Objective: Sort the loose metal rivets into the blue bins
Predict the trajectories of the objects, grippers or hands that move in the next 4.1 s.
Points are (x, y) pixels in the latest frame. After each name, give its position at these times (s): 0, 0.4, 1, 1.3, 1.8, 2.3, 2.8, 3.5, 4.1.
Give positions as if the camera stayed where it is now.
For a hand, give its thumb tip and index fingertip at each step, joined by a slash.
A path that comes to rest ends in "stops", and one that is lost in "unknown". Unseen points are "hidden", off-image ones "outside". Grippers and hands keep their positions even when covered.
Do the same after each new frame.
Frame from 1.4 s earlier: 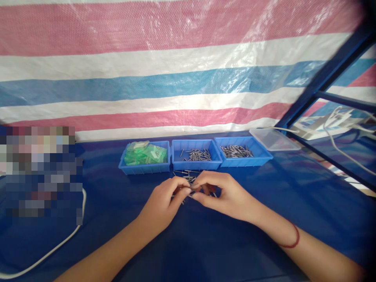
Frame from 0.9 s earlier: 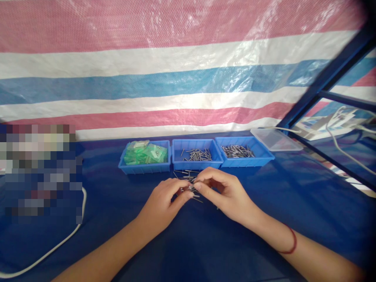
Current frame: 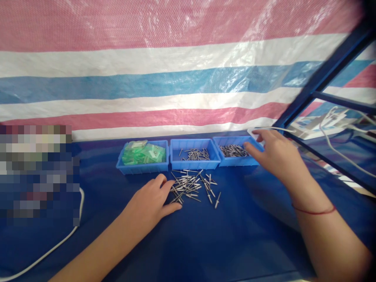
left hand: (180, 204)/(176, 184) (179, 192)/(183, 188) (187, 192)/(188, 192) (188, 191)/(191, 188) (185, 189)/(184, 190) (188, 202)/(181, 190) (184, 201)/(180, 205) (186, 189)/(185, 191) (182, 186)/(184, 188)
right hand: (248, 143)/(251, 134) (205, 179)/(199, 174) (191, 187)/(191, 190) (193, 185)/(190, 187) (195, 185)/(192, 188) (247, 144)/(249, 139) (199, 192)/(194, 191) (191, 196)/(190, 198) (195, 188)/(194, 191)

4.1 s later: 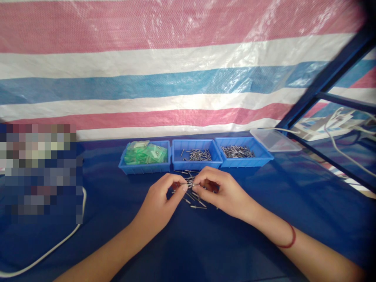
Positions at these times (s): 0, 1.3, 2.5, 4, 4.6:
right hand: (196, 188)/(196, 191) (194, 193)/(191, 196) (203, 180)/(202, 184) (194, 188)/(193, 189) (197, 186)/(195, 188)

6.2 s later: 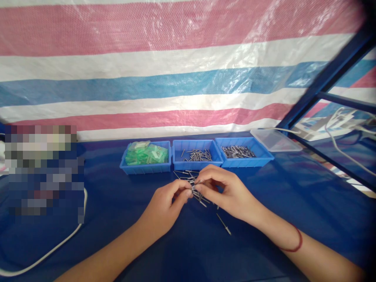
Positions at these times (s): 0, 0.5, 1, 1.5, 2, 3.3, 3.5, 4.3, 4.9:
silver metal rivet: (224, 225) (224, 225) (224, 225) (224, 225) (224, 229) (197, 200) (192, 191) (192, 189) (233, 149)
left hand: (189, 193)/(192, 195) (191, 193)/(193, 194) (189, 191)/(189, 191) (212, 230)/(224, 226) (215, 230)/(221, 229) (192, 200)/(196, 203) (193, 195)/(194, 188) (190, 189)/(192, 186) (186, 191)/(188, 190)
right hand: (198, 188)/(197, 188) (199, 187)/(197, 187) (202, 185)/(199, 187) (260, 139)/(262, 137) (225, 158)/(223, 157) (204, 202)/(203, 205) (199, 196)/(197, 199) (195, 195)/(195, 199) (237, 154)/(237, 153)

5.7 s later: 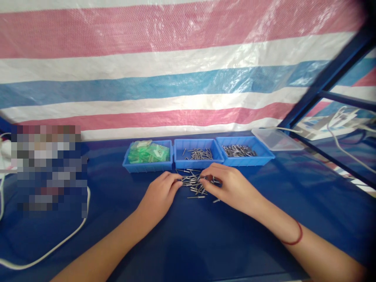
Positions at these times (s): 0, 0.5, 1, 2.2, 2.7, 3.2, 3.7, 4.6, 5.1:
silver metal rivet: (183, 180) (192, 183) (192, 180) hidden hidden hidden hidden hidden hidden
silver metal rivet: (196, 197) (196, 197) (196, 197) (192, 190) (195, 186) (193, 184) (212, 162) hidden hidden
left hand: (181, 182)/(184, 182) (189, 185)/(193, 187) (189, 184)/(188, 187) (187, 190)/(189, 193) (192, 189)/(194, 189) (190, 186)/(193, 185) (189, 188)/(192, 185) (187, 187)/(189, 190) (189, 185)/(189, 185)
right hand: (203, 181)/(200, 182) (195, 183)/(194, 184) (198, 182)/(197, 185) (198, 195)/(196, 200) (197, 190)/(198, 197) (195, 191)/(194, 197) (219, 161)/(218, 164) (196, 189)/(195, 196) (194, 189)/(194, 194)

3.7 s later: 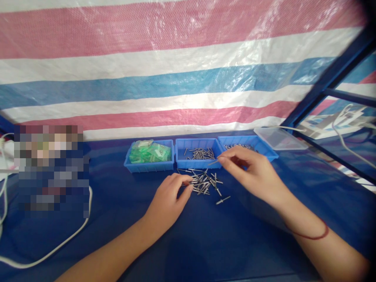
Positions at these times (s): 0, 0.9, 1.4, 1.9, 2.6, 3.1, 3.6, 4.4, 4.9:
left hand: (191, 188)/(194, 185) (188, 187)/(191, 189) (191, 185)/(191, 185) (191, 184)/(192, 185) (189, 184)/(192, 185) (187, 187)/(189, 184) (187, 187)/(184, 188) (190, 182)/(189, 176) (191, 181)/(191, 181)
right hand: (221, 161)/(220, 164) (198, 189)/(197, 196) (196, 189)/(196, 194) (195, 189)/(193, 192) (199, 185)/(202, 187) (249, 144)/(252, 141) (205, 183)/(202, 184) (199, 183)/(194, 187) (196, 185)/(192, 188)

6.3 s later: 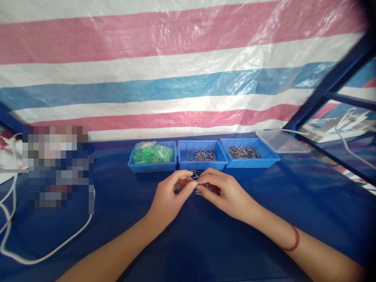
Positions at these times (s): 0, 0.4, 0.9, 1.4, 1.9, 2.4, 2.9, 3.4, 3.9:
silver metal rivet: hidden hidden hidden hidden (202, 201) (202, 201) (202, 201) (201, 196) (201, 193)
left hand: (194, 184)/(193, 176) (193, 183)/(194, 182) (193, 183)/(195, 183) (198, 195)/(198, 192) (190, 182)/(192, 186) (195, 186)/(196, 187) (193, 184)/(194, 186) (207, 212)/(206, 208) (196, 197)/(201, 193)
right hand: (200, 187)/(197, 191) (199, 188)/(197, 193) (202, 183)/(204, 188) (259, 140)/(261, 144) (207, 184)/(205, 181) (204, 180)/(202, 183) (204, 183)/(201, 185) (254, 144)/(256, 142) (207, 195)/(204, 198)

